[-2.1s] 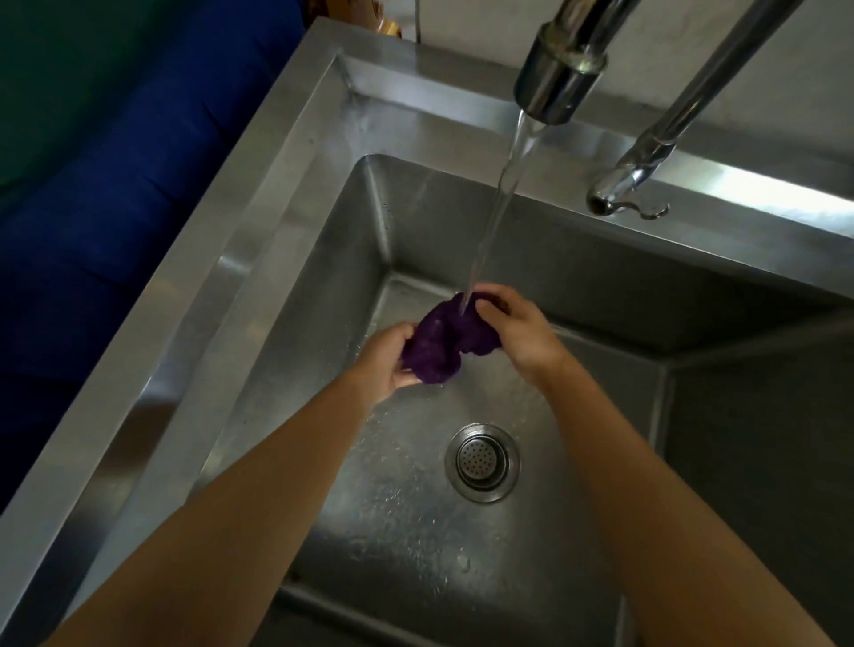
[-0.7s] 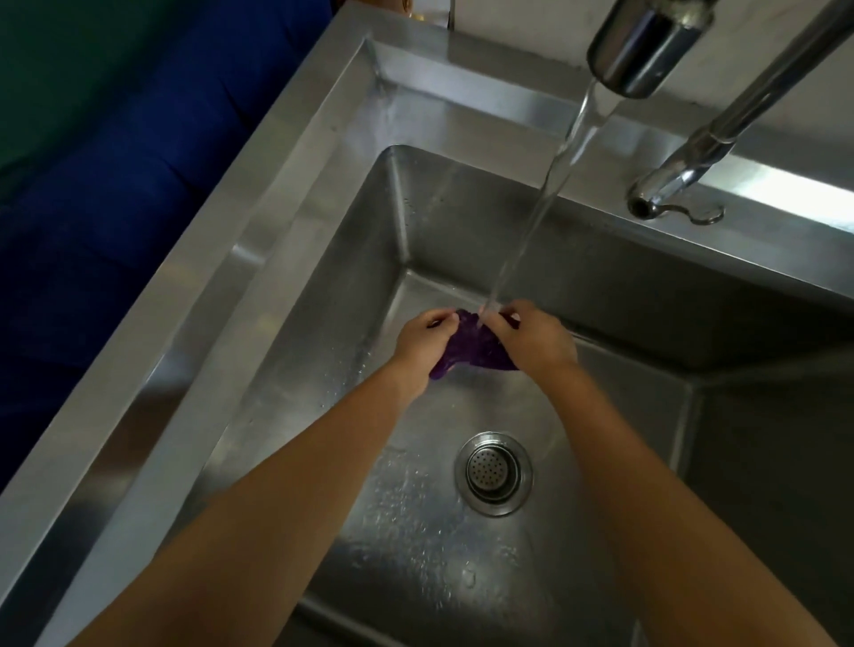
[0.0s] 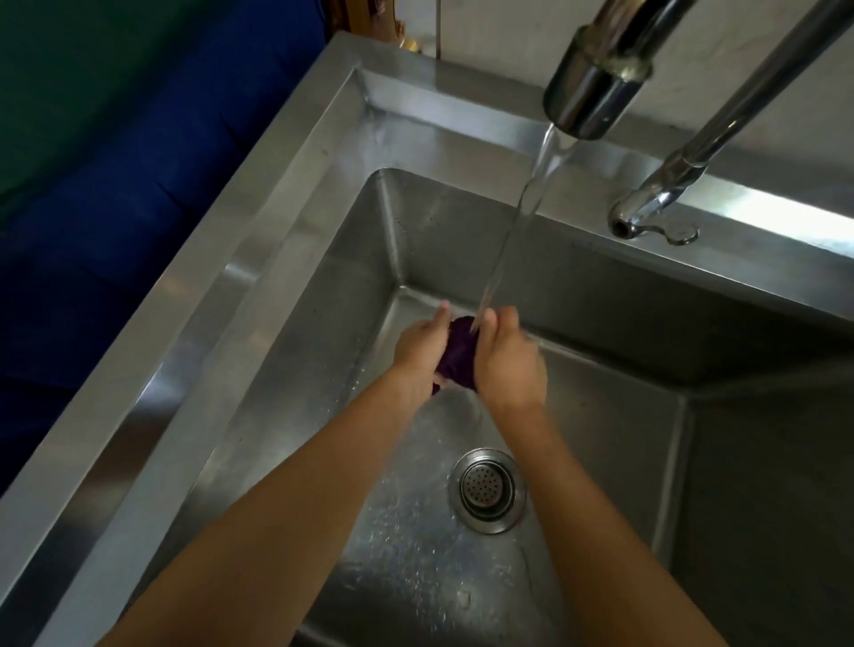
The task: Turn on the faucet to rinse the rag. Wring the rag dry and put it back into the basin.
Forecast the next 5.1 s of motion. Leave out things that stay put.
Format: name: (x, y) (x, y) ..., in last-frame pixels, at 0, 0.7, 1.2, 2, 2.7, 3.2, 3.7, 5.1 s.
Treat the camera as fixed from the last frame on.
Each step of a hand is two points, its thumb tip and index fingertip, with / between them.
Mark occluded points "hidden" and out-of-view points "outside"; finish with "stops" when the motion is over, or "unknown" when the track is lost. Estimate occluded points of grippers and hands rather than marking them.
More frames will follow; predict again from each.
purple rag: (459, 352) (466, 356) (457, 356) (460, 342) (453, 372) (456, 333) (489, 351) (493, 358)
left hand: (446, 300)/(460, 336) (438, 333)/(442, 321) (467, 321)/(479, 328) (442, 316)/(449, 308) (459, 326)/(476, 335) (449, 300)/(484, 321) (492, 327)/(504, 322) (488, 298)/(530, 323)
right hand: (487, 310)/(495, 324) (490, 323)/(486, 341) (461, 322)/(462, 326) (474, 325)/(479, 311) (455, 309)/(468, 320) (476, 314)/(481, 308) (591, 295)/(557, 310) (481, 348)/(482, 299)

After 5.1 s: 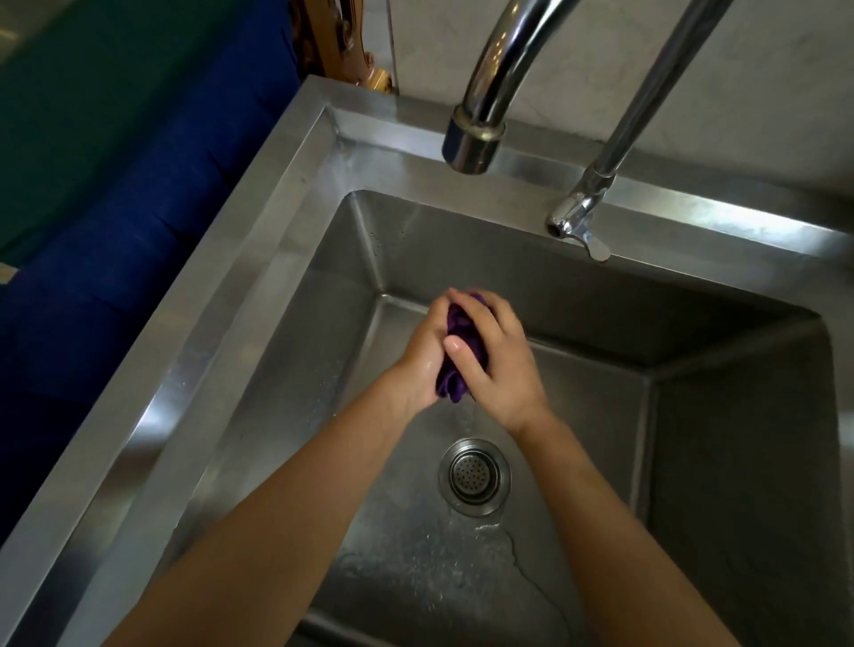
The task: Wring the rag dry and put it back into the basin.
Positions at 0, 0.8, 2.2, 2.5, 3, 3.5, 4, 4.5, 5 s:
purple rag: (462, 347) (461, 368) (462, 341) (467, 342) (482, 319) (450, 340) (467, 323) (486, 296) (539, 309)
left hand: (455, 295)/(494, 315) (451, 301)/(464, 350) (451, 301)/(462, 325) (449, 309)/(474, 344) (458, 259)/(465, 311) (459, 299)/(473, 311) (436, 284)/(470, 335) (475, 229)/(468, 305) (536, 231)/(507, 308)
right hand: (446, 337)/(448, 296) (480, 320)/(490, 337) (452, 332)/(451, 299) (482, 283)/(480, 320) (524, 271)/(493, 312) (425, 351)/(426, 294) (484, 269)/(477, 310) (523, 232)/(497, 282) (574, 246)/(542, 290)

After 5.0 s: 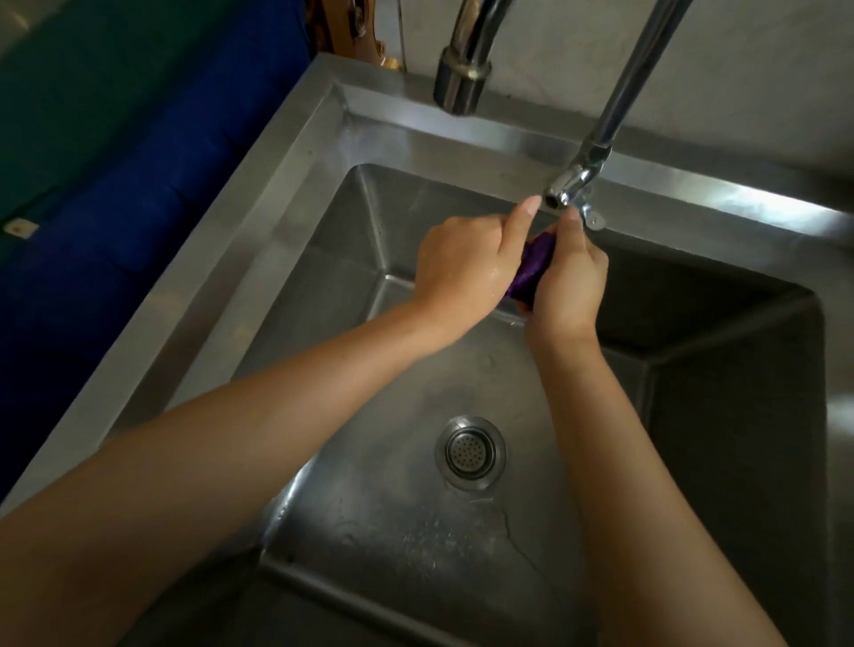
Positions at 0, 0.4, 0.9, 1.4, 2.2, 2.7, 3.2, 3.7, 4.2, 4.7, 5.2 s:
purple rag: (531, 268) (550, 438) (525, 521) (805, 544) hidden hidden hidden hidden hidden hidden hidden
left hand: (530, 189)/(500, 264) (565, 378)/(531, 430) (546, 463)/(503, 500) outside/(782, 542) unknown
right hand: (568, 210)/(535, 249) (575, 394)/(551, 424) (553, 485)/(526, 503) outside/(832, 492) unknown

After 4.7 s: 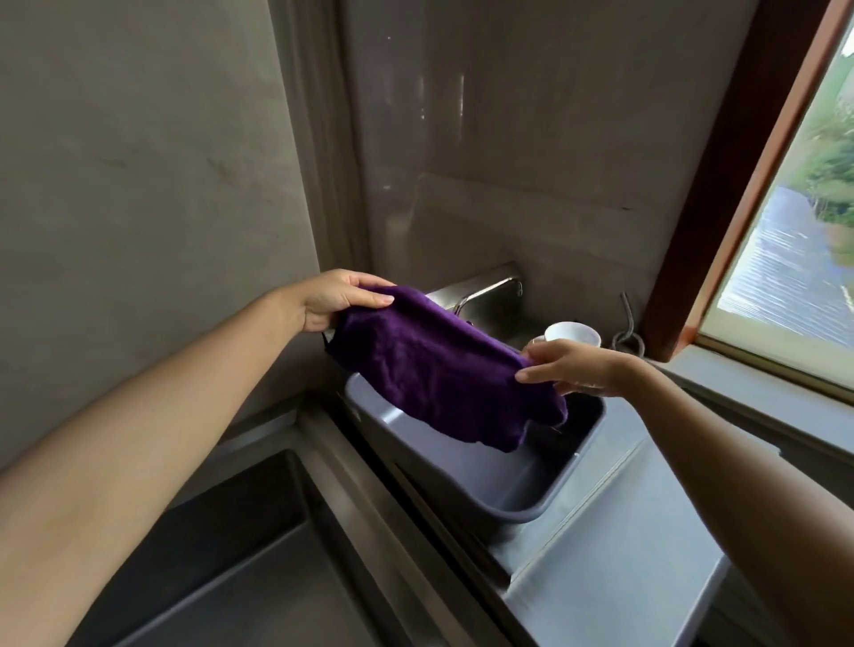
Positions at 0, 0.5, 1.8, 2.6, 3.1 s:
left hand: (391, 306)/(406, 297) (374, 306)/(381, 302) (466, 349)/(461, 339) (408, 337)/(422, 331) (410, 339)/(422, 334)
right hand: (518, 380)/(513, 381) (515, 348)/(518, 357) (476, 333)/(452, 338) (444, 348)/(453, 343) (471, 335)/(473, 329)

